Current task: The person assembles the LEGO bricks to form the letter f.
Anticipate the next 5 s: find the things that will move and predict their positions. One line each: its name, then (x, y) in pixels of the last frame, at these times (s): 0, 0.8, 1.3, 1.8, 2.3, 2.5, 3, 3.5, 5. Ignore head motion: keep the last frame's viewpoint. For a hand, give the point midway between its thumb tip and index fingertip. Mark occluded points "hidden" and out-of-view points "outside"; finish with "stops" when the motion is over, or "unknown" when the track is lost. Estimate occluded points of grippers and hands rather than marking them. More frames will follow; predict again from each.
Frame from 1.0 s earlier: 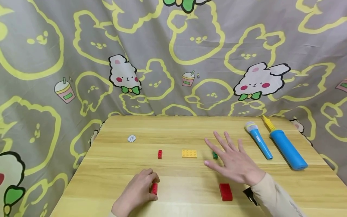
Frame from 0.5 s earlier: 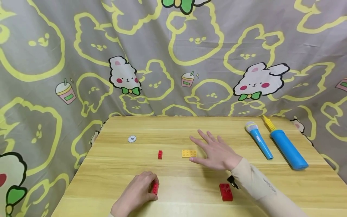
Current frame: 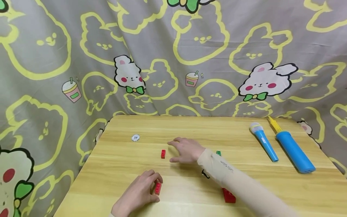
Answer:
small red LEGO brick: (158, 189) (158, 188) (161, 188) (166, 184) stops
small red LEGO brick: (163, 154) (163, 154) (168, 152) (175, 167) (169, 178) (168, 179) stops
left hand: (160, 193) (160, 193) (163, 193) (167, 190) (169, 185) stops
right hand: (169, 152) (160, 153) (168, 154) (173, 172) (166, 182) (165, 184) stops

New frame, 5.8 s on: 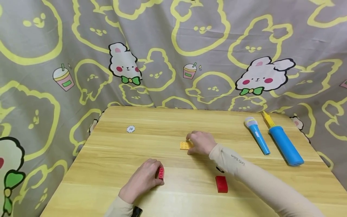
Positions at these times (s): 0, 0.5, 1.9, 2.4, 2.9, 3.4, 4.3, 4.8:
flat yellow LEGO plate: (186, 145) (186, 145) (168, 171) (163, 175) (162, 175) (162, 174) (166, 175) (166, 175)
right hand: (187, 148) (187, 148) (169, 174) (164, 178) (163, 178) (163, 178) (179, 153) (209, 143)

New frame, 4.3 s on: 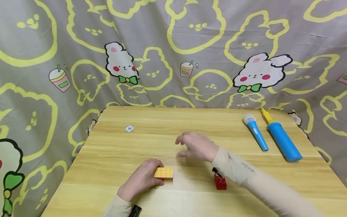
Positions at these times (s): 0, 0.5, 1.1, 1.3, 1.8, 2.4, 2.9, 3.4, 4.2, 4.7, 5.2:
small green LEGO brick: (211, 145) (211, 145) (211, 145) (212, 145) (208, 145) (184, 153) (169, 168) (165, 170) stops
right hand: (177, 151) (207, 141) (210, 148) (211, 148) (207, 146) (184, 156) (168, 173) (164, 175) (163, 176) (163, 176) (164, 172)

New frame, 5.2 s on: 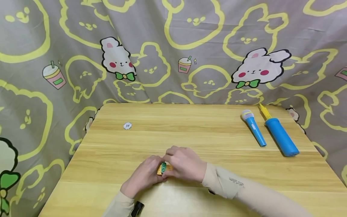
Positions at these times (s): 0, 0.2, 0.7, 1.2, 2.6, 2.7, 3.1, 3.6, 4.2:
wide red curved LEGO brick: (218, 178) (218, 178) (218, 178) (218, 175) (203, 153) (196, 154) (172, 162) (164, 166) (163, 166)
right hand: (163, 169) (173, 157) (212, 162) (214, 177) (199, 154) (195, 155) (173, 165) (164, 169) (163, 169)

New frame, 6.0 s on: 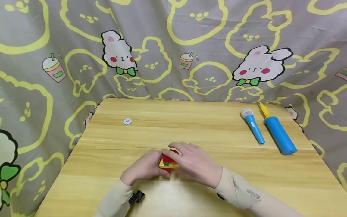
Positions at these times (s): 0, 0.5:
small red LEGO brick: (168, 173) (177, 173)
small red LEGO brick: (168, 169) (177, 167)
flat yellow LEGO plate: (169, 165) (179, 160)
small green LEGO brick: (166, 163) (177, 157)
wide red curved LEGO brick: (170, 157) (179, 150)
left hand: (172, 169) (181, 164)
right hand: (168, 162) (182, 156)

